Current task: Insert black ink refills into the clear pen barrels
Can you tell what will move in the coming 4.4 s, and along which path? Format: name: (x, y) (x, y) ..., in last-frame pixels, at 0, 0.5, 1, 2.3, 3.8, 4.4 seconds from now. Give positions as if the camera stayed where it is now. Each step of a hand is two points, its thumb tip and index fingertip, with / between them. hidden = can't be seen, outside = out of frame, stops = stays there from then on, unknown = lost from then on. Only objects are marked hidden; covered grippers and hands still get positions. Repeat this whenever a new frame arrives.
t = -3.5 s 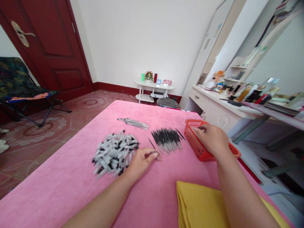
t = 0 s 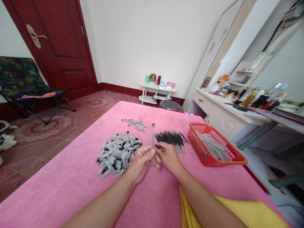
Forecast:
clear pen barrel: (153, 143) (165, 158) (158, 151) (145, 142) stops
left hand: (155, 150)/(159, 155) (166, 167)/(168, 172) (161, 157)/(167, 163) (150, 144)/(153, 143) stops
right hand: (155, 151)/(153, 152) (153, 152)/(148, 144) (159, 145)/(154, 146) (160, 142)/(158, 146) (156, 146)/(156, 149) (155, 146)/(154, 155)

